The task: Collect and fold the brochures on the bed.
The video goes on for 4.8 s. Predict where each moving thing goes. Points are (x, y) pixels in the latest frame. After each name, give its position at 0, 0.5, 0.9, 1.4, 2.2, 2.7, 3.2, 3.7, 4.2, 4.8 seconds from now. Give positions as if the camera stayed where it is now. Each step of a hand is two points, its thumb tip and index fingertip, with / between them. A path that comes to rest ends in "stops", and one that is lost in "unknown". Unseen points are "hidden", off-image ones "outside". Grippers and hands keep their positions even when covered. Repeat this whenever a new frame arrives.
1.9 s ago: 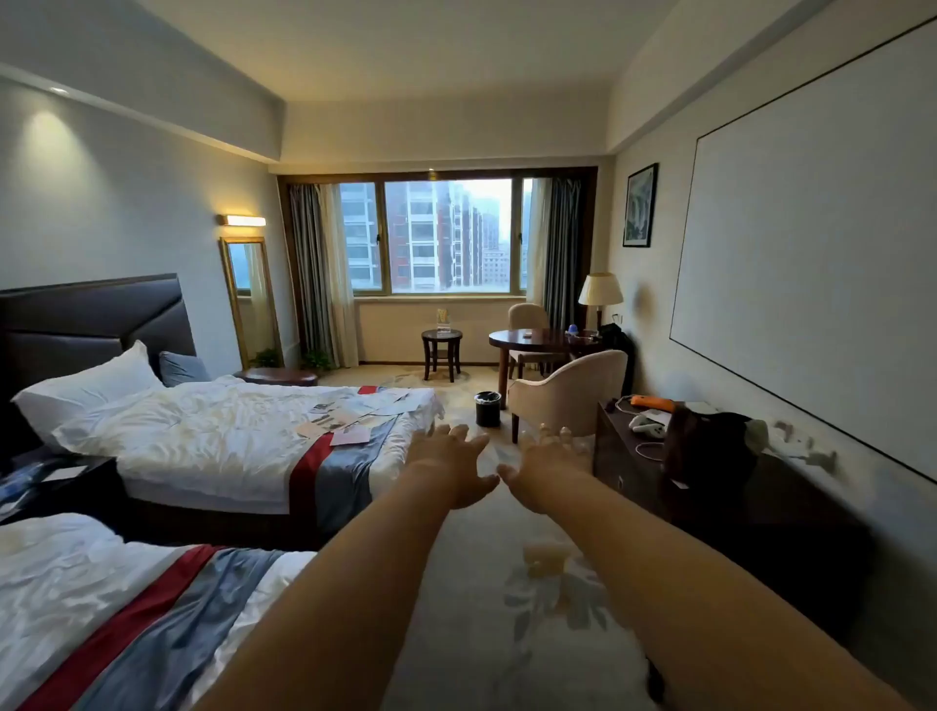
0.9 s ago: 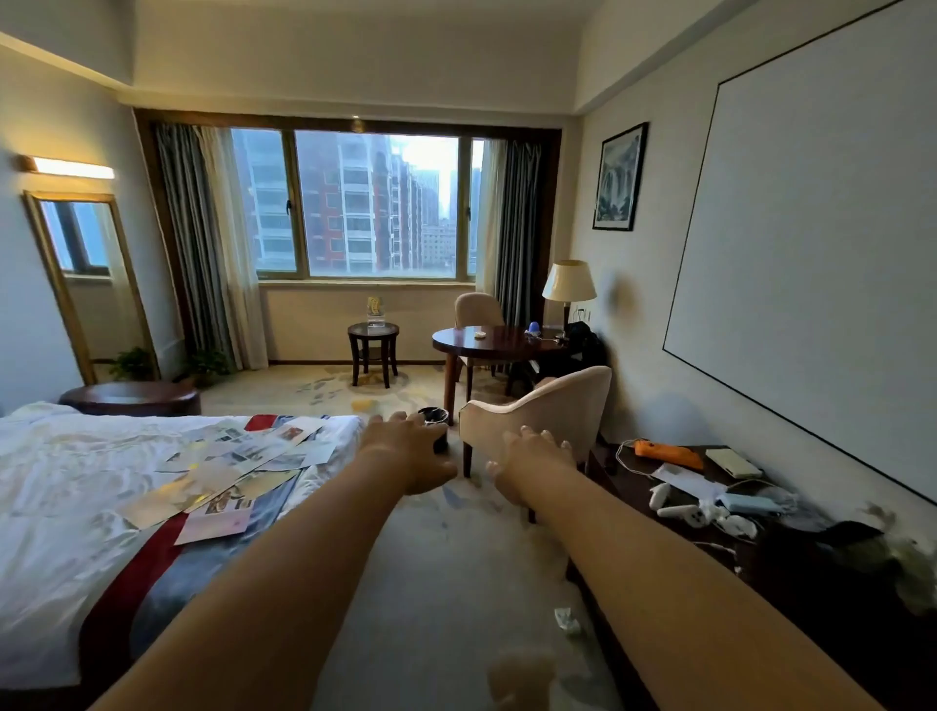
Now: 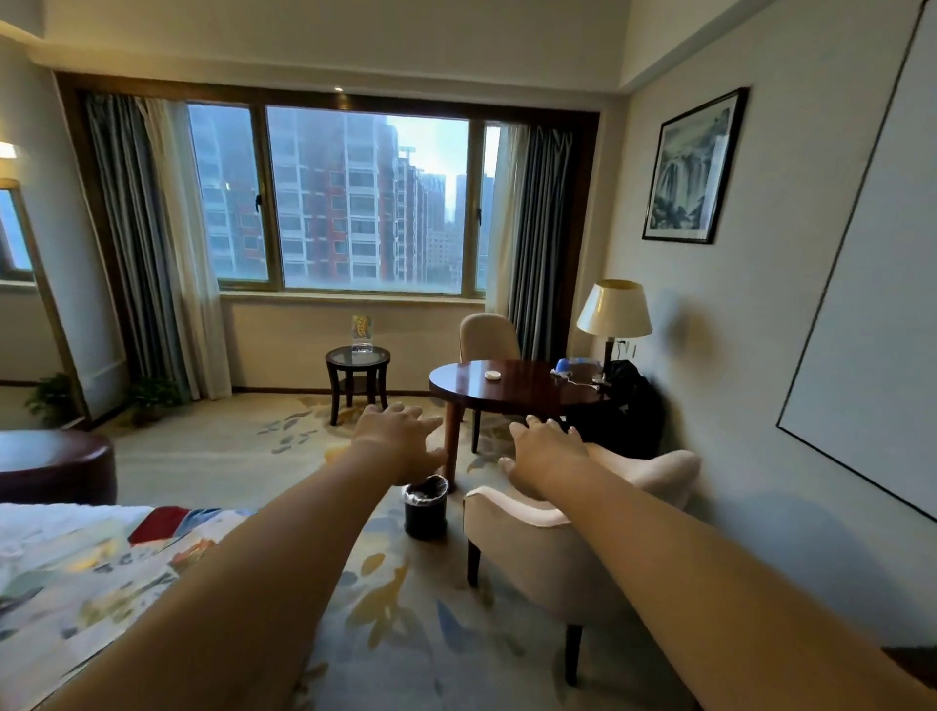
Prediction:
beige brochure with red monument cover: (117, 598) (117, 598) (117, 598) (117, 598) (117, 598) (117, 598) (62, 666) (121, 667) (106, 659) (101, 665)
left hand: (449, 448)/(441, 412) (367, 365)/(358, 350) (192, 373)/(167, 361) outside (31, 556)/outside (92, 636)/(64, 648) (98, 651)/(69, 657) (154, 657)/(128, 659) outside outside
right hand: (505, 456)/(515, 424) (399, 368)/(410, 358) (223, 360)/(222, 350) outside (58, 541)/(31, 542) (121, 611)/(100, 613) (114, 631)/(94, 631) (158, 631)/(146, 635) (90, 699)/(60, 704) outside

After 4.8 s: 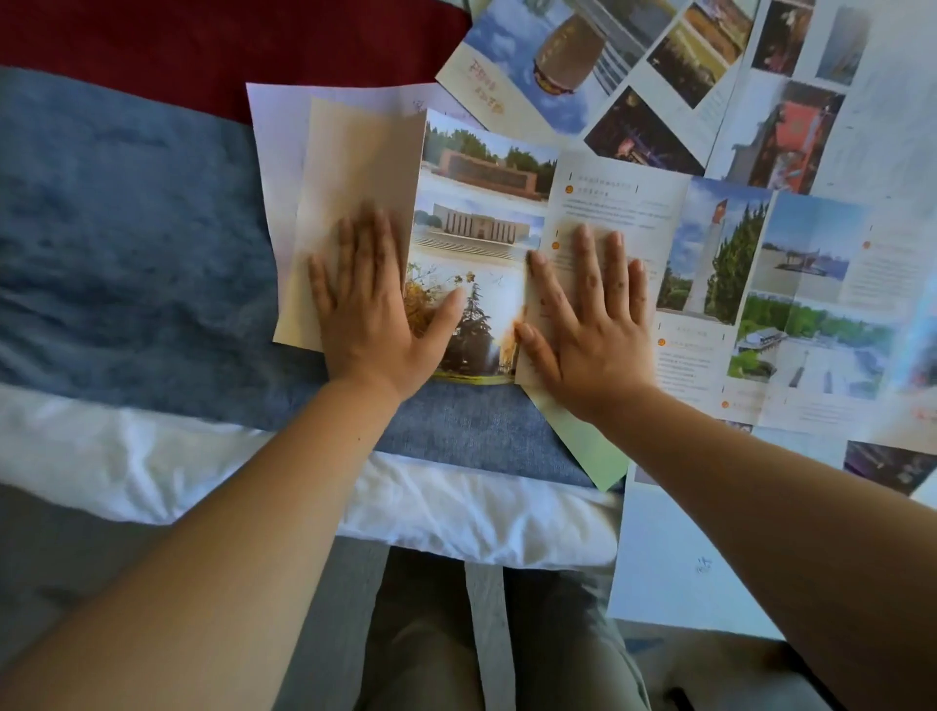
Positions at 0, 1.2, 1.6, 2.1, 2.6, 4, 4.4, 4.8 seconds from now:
beige brochure with red monument cover: (644, 279) (800, 333) (779, 333) (599, 314) (516, 299) (592, 310) (640, 320) (675, 323)
left hand: (455, 286)/(377, 210) (625, 328)/(637, 231) (671, 326)/(659, 254) (461, 319)/(462, 258) (375, 328)/(336, 266) (489, 358)/(439, 264) (548, 369)/(505, 282) (624, 389)/(590, 302)
right hand: (527, 322)/(549, 250) (728, 367)/(776, 299) (721, 369)/(759, 308) (549, 369)/(565, 304) (511, 332)/(538, 259) (589, 357)/(613, 287) (622, 360)/(654, 297) (692, 354)/(722, 291)

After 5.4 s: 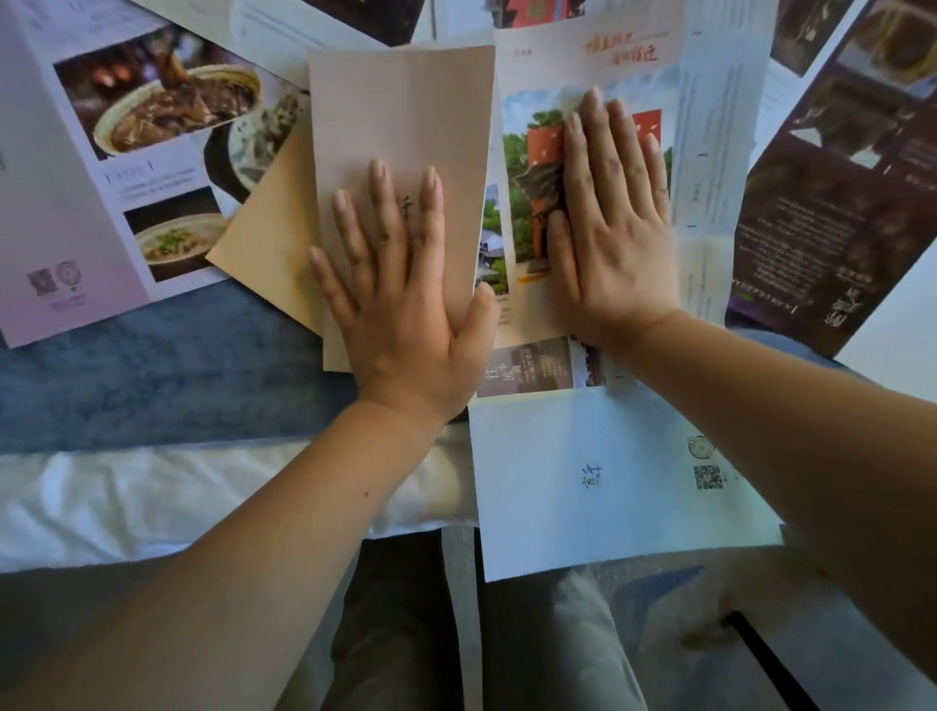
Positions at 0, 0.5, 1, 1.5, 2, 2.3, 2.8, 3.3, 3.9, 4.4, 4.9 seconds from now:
beige brochure with red monument cover: (495, 191) (503, 190) (507, 199) (268, 244) (291, 252) (312, 236) (148, 213) (187, 235) (83, 255) outside outside
left hand: (481, 287)/(421, 175) (498, 242)/(476, 163) (479, 250)/(461, 168) (239, 297)/(176, 225) (275, 307)/(184, 217) (265, 279)/(241, 194) (48, 318)/outside (131, 299)/(59, 252) (25, 327)/outside outside outside
right hand: (563, 200)/(595, 111) (564, 203)/(593, 113) (541, 218)/(574, 122) (267, 271)/(261, 181) (294, 259)/(284, 176) (294, 263)/(281, 175) (135, 279)/(92, 188) (155, 293)/(123, 224) (26, 323)/outside outside outside

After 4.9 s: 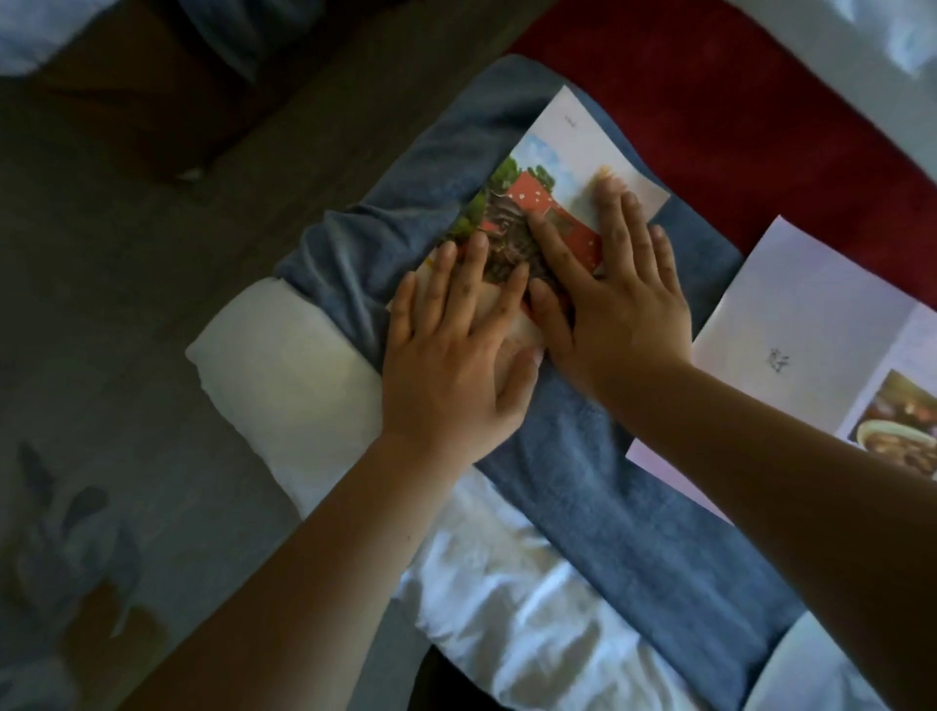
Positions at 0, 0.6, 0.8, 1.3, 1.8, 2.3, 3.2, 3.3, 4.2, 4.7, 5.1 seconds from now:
beige brochure with red monument cover: (524, 235) (502, 233) stops
light blue brochure with horse statue cover: (813, 674) (813, 674) (813, 674) outside outside outside outside outside outside outside outside
left hand: (529, 343)/(509, 268) (658, 399)/(624, 309) (838, 580)/(827, 479) outside/(931, 573) outside outside (910, 602)/outside (934, 611)/outside (810, 458)/(823, 352) (861, 487)/(844, 359) (925, 577)/outside
right hand: (537, 279)/(547, 205) (738, 357)/(739, 283) (900, 494)/(922, 425) outside outside outside outside outside (906, 542)/outside (873, 524)/outside (916, 543)/outside

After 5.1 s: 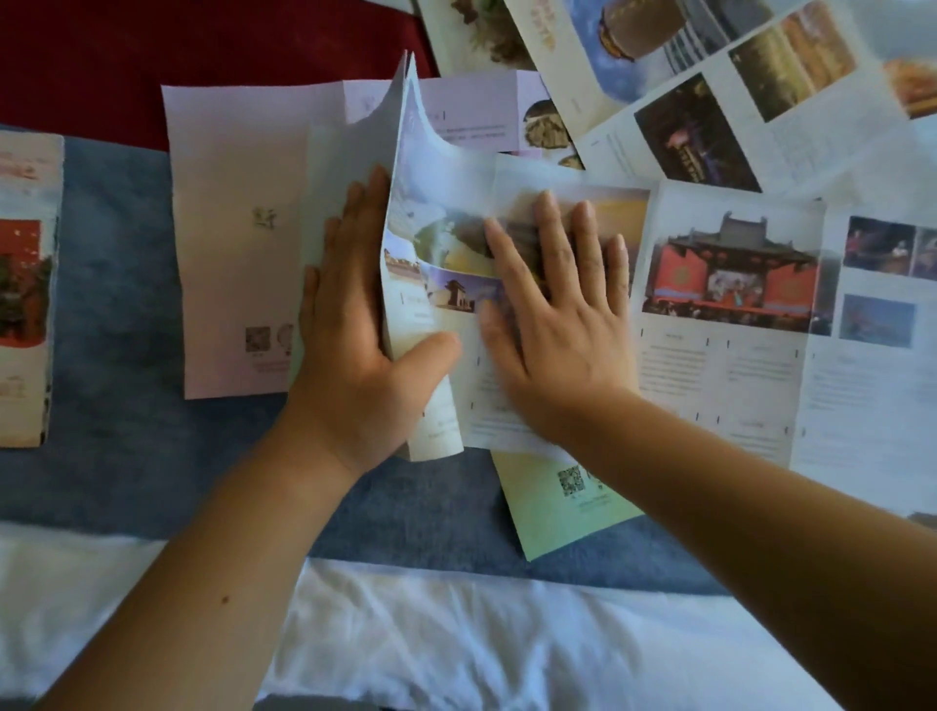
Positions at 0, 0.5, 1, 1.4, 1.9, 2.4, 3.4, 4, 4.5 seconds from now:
light blue brochure with horse statue cover: (637, 323) (740, 333) (802, 354) (723, 354) (570, 342) (563, 334) (664, 334) (701, 330) (714, 326)
left hand: (447, 329)/(393, 186) (596, 366)/(578, 213) (629, 353)/(636, 279) (543, 362)/(534, 283) (400, 370)/(347, 278) (435, 365)/(331, 251) (599, 378)/(557, 258) (685, 348)/(616, 243) (707, 360)/(681, 276)
right hand: (490, 296)/(502, 218) (696, 308)/(749, 229) (701, 303)/(746, 232) (608, 314)/(639, 236) (583, 344)/(612, 260) (578, 338)/(593, 257) (726, 330)/(760, 243) (741, 322)/(771, 245) (764, 318)/(795, 248)

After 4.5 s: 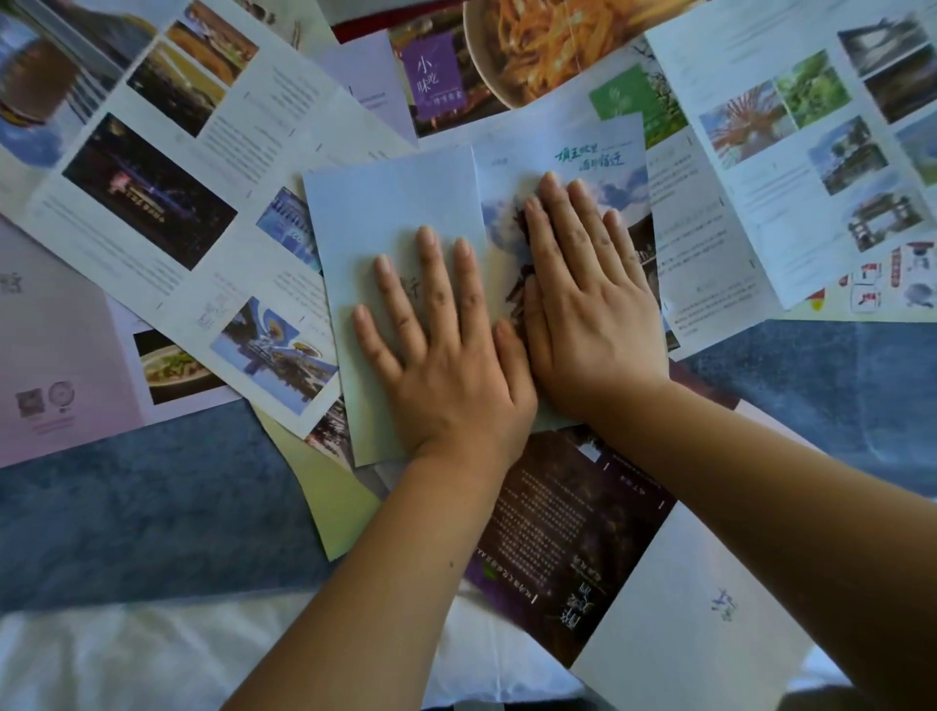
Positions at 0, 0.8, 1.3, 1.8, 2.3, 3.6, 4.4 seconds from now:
light blue brochure with horse statue cover: (495, 290) (213, 327) (111, 358) outside outside outside outside
left hand: (498, 326)/(450, 247) (255, 348)/(178, 283) (206, 346)/(164, 288) outside outside outside outside
right hand: (539, 271)/(552, 193) (340, 288)/(363, 203) (225, 335)/(238, 247) outside outside/(4, 339) outside outside

